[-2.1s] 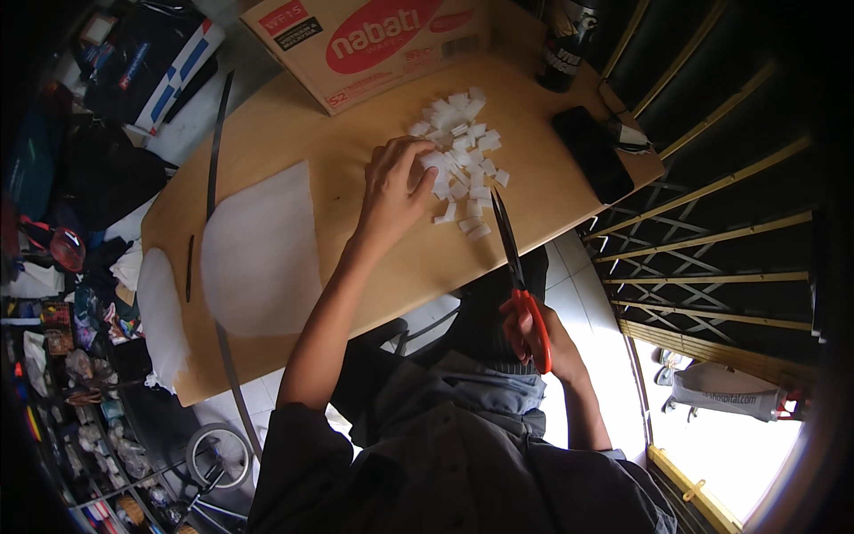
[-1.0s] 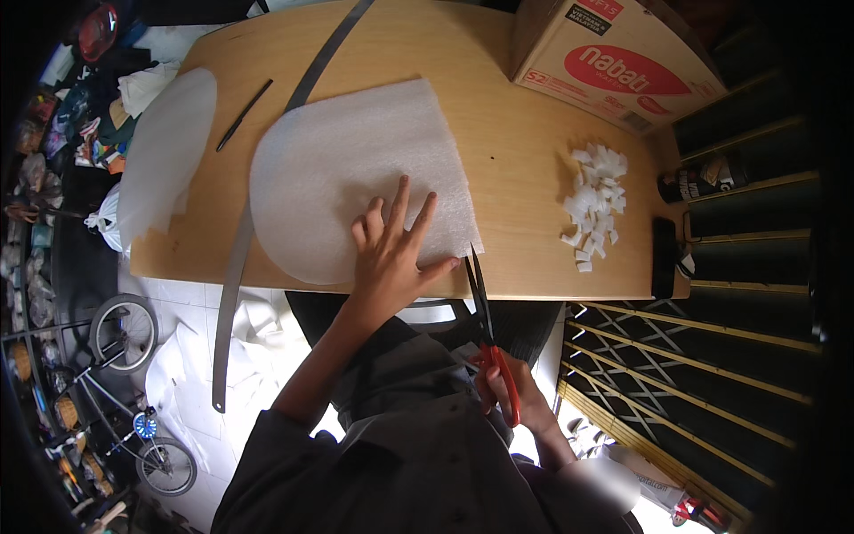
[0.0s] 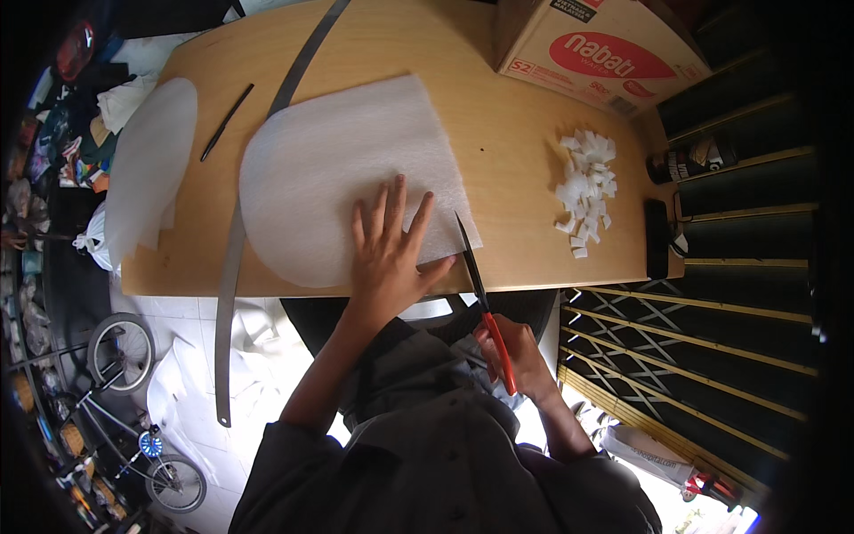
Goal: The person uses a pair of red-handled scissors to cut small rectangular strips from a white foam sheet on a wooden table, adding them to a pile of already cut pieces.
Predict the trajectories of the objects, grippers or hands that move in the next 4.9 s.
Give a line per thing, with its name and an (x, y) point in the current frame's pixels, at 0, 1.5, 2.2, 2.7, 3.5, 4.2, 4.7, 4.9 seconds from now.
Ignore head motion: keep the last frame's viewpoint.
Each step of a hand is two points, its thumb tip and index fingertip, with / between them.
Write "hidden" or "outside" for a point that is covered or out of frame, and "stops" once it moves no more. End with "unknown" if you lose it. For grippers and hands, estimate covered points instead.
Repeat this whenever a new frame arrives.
red-handled scissors: (484, 307) (478, 302) (475, 286) (477, 288) (480, 270) (481, 247) stops
left hand: (446, 257)/(430, 193) (442, 253)/(445, 200) (447, 253)/(452, 205) (448, 254)/(458, 212) (448, 258)/(459, 220) stops
right hand: (473, 338)/(482, 340) (479, 326)/(473, 342) (463, 295)/(464, 321) (477, 299)/(473, 332) (483, 263)/(477, 311) (484, 233)/(477, 288) (484, 223)/(477, 278) (481, 238)/(473, 287)

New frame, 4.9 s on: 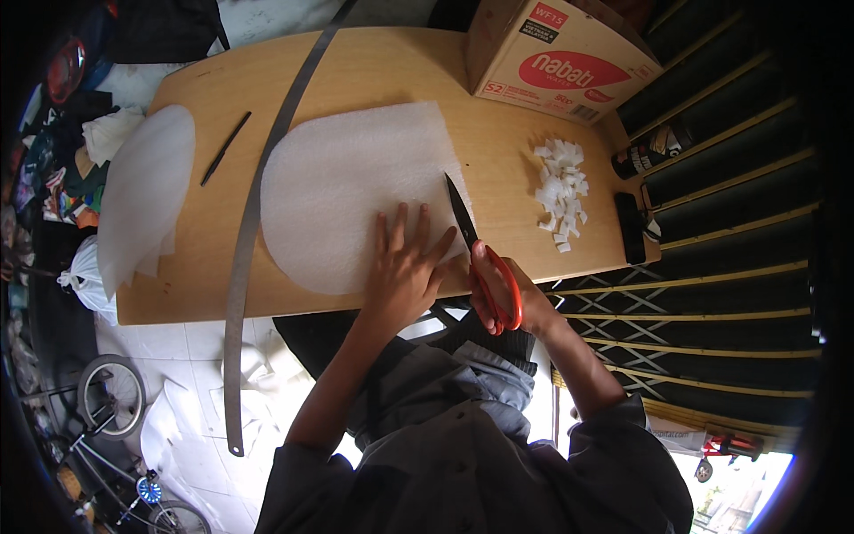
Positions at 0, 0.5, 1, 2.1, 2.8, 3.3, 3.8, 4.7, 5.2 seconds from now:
red-handled scissors: (476, 248) (482, 256) (480, 249) (474, 244) (473, 261) (466, 255) (460, 234) (442, 180) (451, 170)
large white foam sheet: (363, 198) (371, 198) (372, 202) (363, 212) (367, 232) (358, 236) (355, 237) (353, 236) (361, 229)
left hand: (445, 263)/(451, 229) (442, 260)/(449, 227) (443, 259)/(450, 229) (446, 271)/(450, 238) (433, 242)/(431, 213) (428, 204)/(411, 169) stops
right hand: (477, 239)/(473, 289) (485, 251)/(475, 296) (482, 243)/(475, 289) (477, 236)/(471, 285) (467, 275)/(471, 300) (463, 263)/(465, 294) (455, 235)/(464, 274) (432, 173)/(462, 224) (454, 182)/(457, 214)

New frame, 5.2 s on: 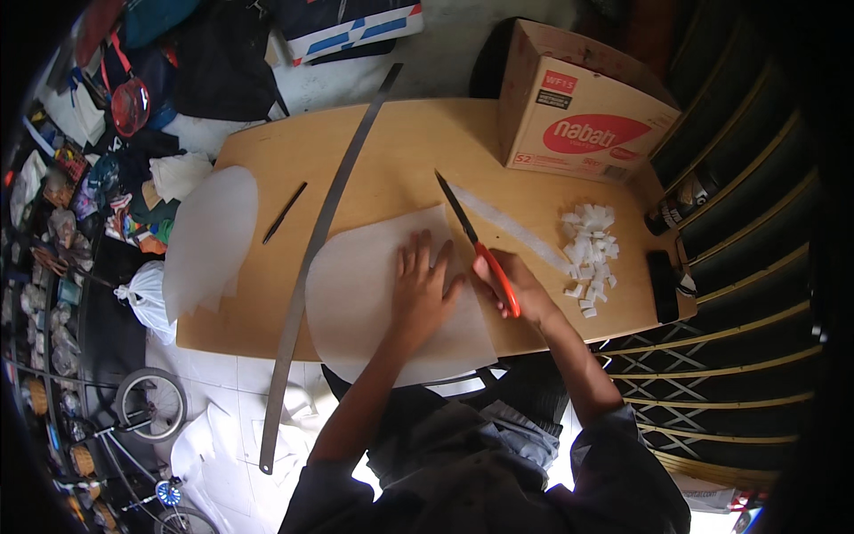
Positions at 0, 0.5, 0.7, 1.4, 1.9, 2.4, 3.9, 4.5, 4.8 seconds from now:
red-handled scissors: (478, 244) (562, 358) (559, 367) (544, 374) (532, 372) stops
large white foam sheet: (396, 296) (392, 253) stops
white foam strip: (511, 228) (532, 230) (534, 232) (551, 285) (552, 309) (553, 308) (552, 306) (544, 302) (539, 307)
left hand: (460, 276)/(448, 241) (496, 244)/(508, 219) (513, 240)/(518, 229) (510, 281)/(502, 284) (514, 310)/(507, 310) (513, 308)/(507, 309) (522, 306)/(518, 306) (515, 304)/(512, 293) (516, 311)/(508, 305)
right hand: (477, 257)/(485, 284) (574, 382)/(540, 384) (571, 397)/(539, 389) (543, 416)/(527, 388) (529, 404)/(524, 387) (528, 394)/(533, 390) (528, 392)/(530, 390) (546, 401)/(524, 389) (531, 397)/(524, 391)

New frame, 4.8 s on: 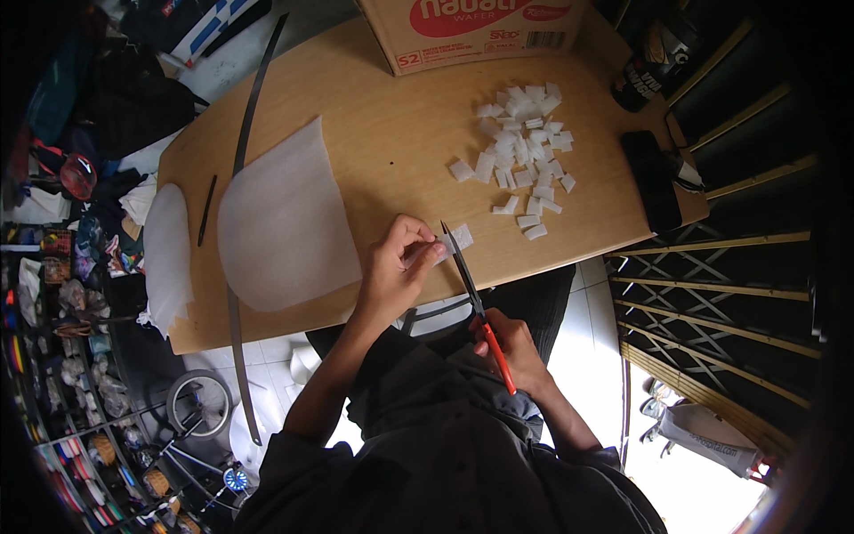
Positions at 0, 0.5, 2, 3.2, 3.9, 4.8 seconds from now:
red-handled scissors: (480, 312) (483, 309) (504, 310) (534, 290) (493, 320) (509, 366)
white foam strip: (430, 250) (434, 257) (436, 235) (457, 202) (441, 235) (435, 305)
left hand: (437, 246)/(425, 241) (442, 250)/(430, 247) (439, 235)/(438, 219) (489, 190)/(485, 192) (445, 230)/(445, 214) (443, 284)/(463, 266)
right hand: (469, 348)/(481, 332) (474, 339)/(486, 334) (509, 342)/(491, 337) (520, 323)/(510, 317) (481, 360)/(487, 337) (515, 412)/(506, 376)

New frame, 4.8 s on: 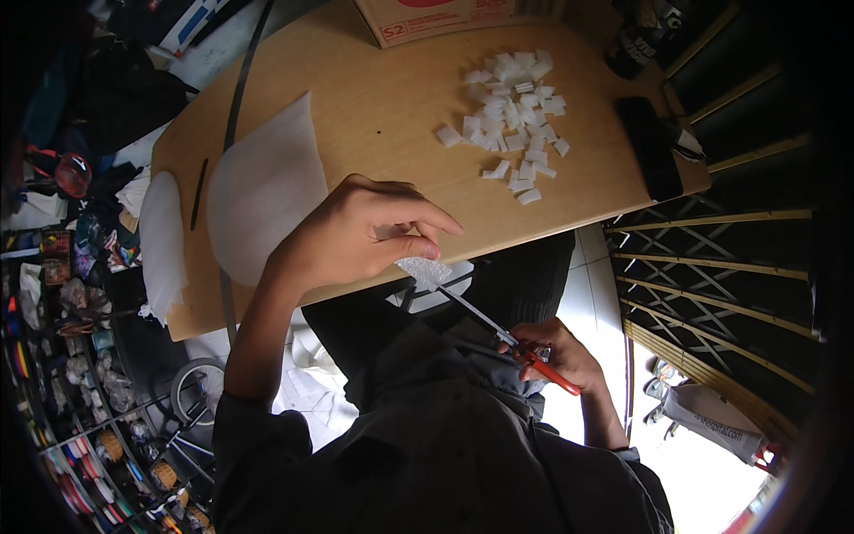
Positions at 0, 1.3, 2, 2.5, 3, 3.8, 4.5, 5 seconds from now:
red-handled scissors: (507, 339) (493, 312) (491, 315) (493, 308) (492, 311) (489, 293) (501, 291) (494, 282)
white foam strip: (424, 271) (432, 182) (437, 180) (444, 184) (446, 193) (443, 193) (458, 217) (453, 210)
left hand: (432, 249)/(452, 230) (449, 235)/(450, 243) (456, 241)/(452, 255) (455, 235)/(452, 245) (454, 231)/(449, 238) (448, 217)/(444, 225) (463, 239)/(450, 250) (444, 206)/(438, 219)
right hand: (514, 387)/(505, 350) (477, 341)/(492, 340) (481, 351)/(489, 345) (473, 337)/(491, 336) (475, 334)/(491, 337) (468, 314)/(494, 321) (483, 312)/(508, 321) (472, 311)/(501, 307)

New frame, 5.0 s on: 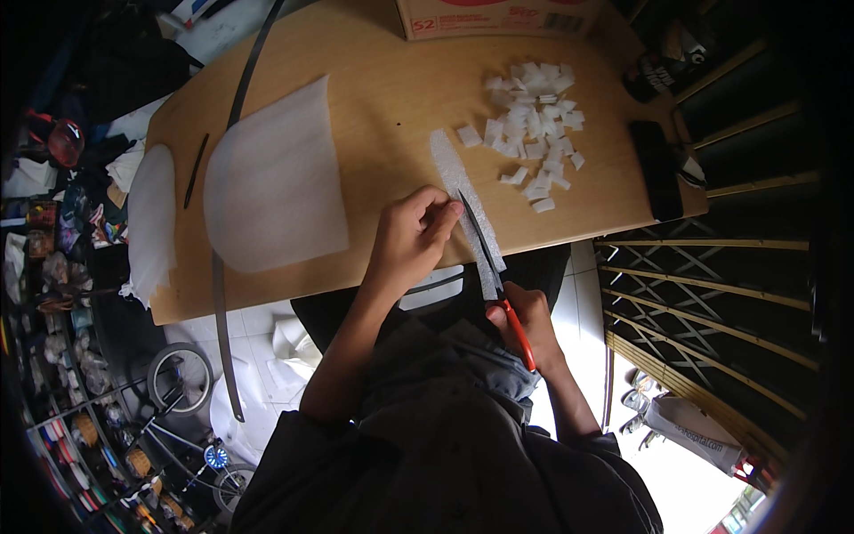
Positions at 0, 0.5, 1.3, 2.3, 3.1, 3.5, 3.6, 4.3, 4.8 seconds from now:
red-handled scissors: (499, 286) (509, 281) (507, 276) (502, 259) (526, 200) (504, 258) (501, 264) (500, 278) (509, 265)
white foam strip: (467, 211) (480, 237) (482, 261) (477, 242) (453, 190) (410, 230) (414, 235) (417, 250) (434, 238)
tapered white foam offcut: hidden hidden hidden (496, 211) (536, 152) stops
left hand: (459, 207)/(451, 218) (477, 226)/(468, 234) (466, 211)/(454, 224) (456, 174)/(451, 182) (405, 143)/(403, 155) (417, 164)/(418, 166) (429, 173)/(429, 171) (456, 197)/(439, 190) (472, 199)/(456, 186)
right hand: (478, 313)/(503, 311) (492, 302)/(511, 309) (498, 295)/(511, 305) (479, 283)/(503, 284) (511, 220)/(525, 237) (499, 309)/(504, 282) (491, 311)/(500, 289) (489, 314)/(496, 300) (496, 286)/(502, 296)

